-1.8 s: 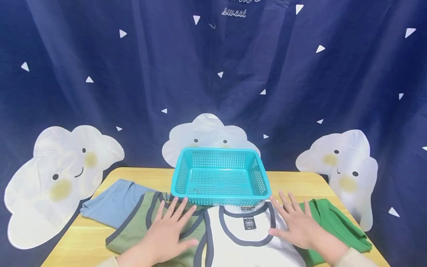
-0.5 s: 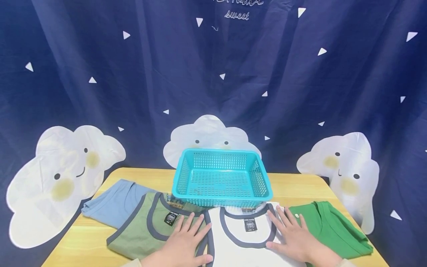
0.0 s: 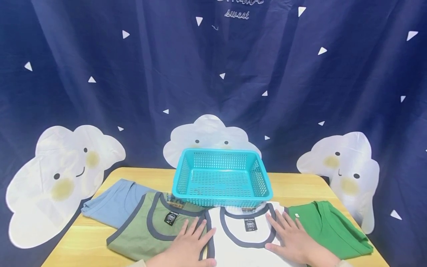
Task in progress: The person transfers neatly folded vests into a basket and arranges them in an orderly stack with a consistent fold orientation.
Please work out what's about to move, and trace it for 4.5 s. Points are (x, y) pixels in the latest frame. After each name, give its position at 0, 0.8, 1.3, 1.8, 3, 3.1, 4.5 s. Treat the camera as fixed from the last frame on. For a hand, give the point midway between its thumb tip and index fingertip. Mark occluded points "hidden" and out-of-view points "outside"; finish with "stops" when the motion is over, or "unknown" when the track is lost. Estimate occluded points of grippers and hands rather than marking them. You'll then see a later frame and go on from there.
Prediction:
left hand: (215, 245) (220, 250) (221, 250) (220, 249) (216, 234) (219, 238) (221, 231)
right hand: (267, 229) (269, 231) (274, 229) (285, 235) (276, 233) (274, 233) (273, 231)

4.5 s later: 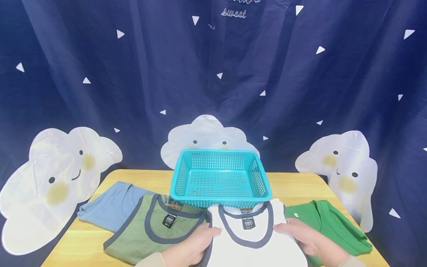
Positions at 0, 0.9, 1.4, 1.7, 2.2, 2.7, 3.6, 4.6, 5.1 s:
white vest with navy trim: (252, 247) (256, 244) (257, 238) (256, 234) (255, 226) (248, 210) (230, 182) (220, 173) (221, 180)
left hand: (220, 232) (221, 226) (222, 220) (220, 215) (218, 207) (211, 193) (197, 169) (191, 161) (189, 168)
right hand: (272, 232) (283, 228) (283, 220) (283, 216) (283, 208) (275, 194) (258, 168) (244, 160) (246, 166)

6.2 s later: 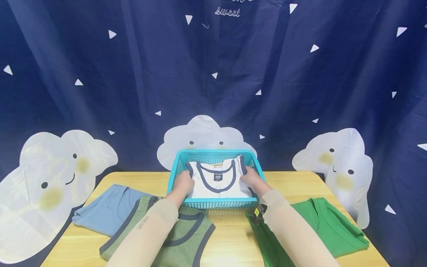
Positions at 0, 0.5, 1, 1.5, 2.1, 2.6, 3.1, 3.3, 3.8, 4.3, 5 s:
left hand: (188, 176) (189, 187) (187, 175) (196, 178) (199, 190) (196, 191) unknown
right hand: (242, 173) (244, 177) (244, 169) (235, 179) (233, 189) (234, 190) (234, 192) (233, 191) (232, 182) (231, 178) (225, 186)

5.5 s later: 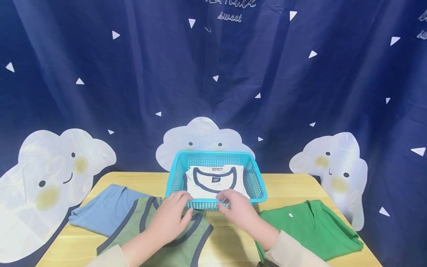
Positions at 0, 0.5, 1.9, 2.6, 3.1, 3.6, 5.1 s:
olive green vest with navy trim: (165, 248) (165, 248) (165, 248) (165, 248) (159, 240) (163, 235) (167, 231)
left hand: (191, 206) (179, 221) (144, 224) (135, 221) (129, 216) (132, 218) unknown
right hand: (217, 203) (210, 219) (203, 252) (198, 240) (193, 240) (184, 239) (180, 234)

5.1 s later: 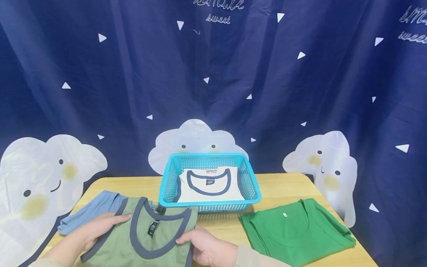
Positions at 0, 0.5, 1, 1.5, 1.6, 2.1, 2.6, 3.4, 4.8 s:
olive green vest with navy trim: (143, 245) (141, 241) (142, 232) (147, 219) (151, 214) (175, 192) (196, 181) (207, 182) (208, 191)
right hand: (174, 239) (173, 234) (176, 225) (182, 208) (186, 204) (207, 181) (225, 167) (230, 166) (231, 175)

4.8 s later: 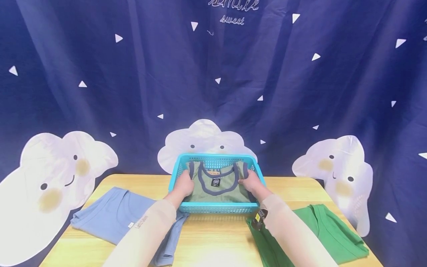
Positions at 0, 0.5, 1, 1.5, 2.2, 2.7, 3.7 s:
left hand: (187, 175) (186, 177) (189, 173) (201, 182) (200, 190) stops
right hand: (239, 177) (241, 177) (245, 168) (233, 175) (230, 187) (228, 189) (232, 188)

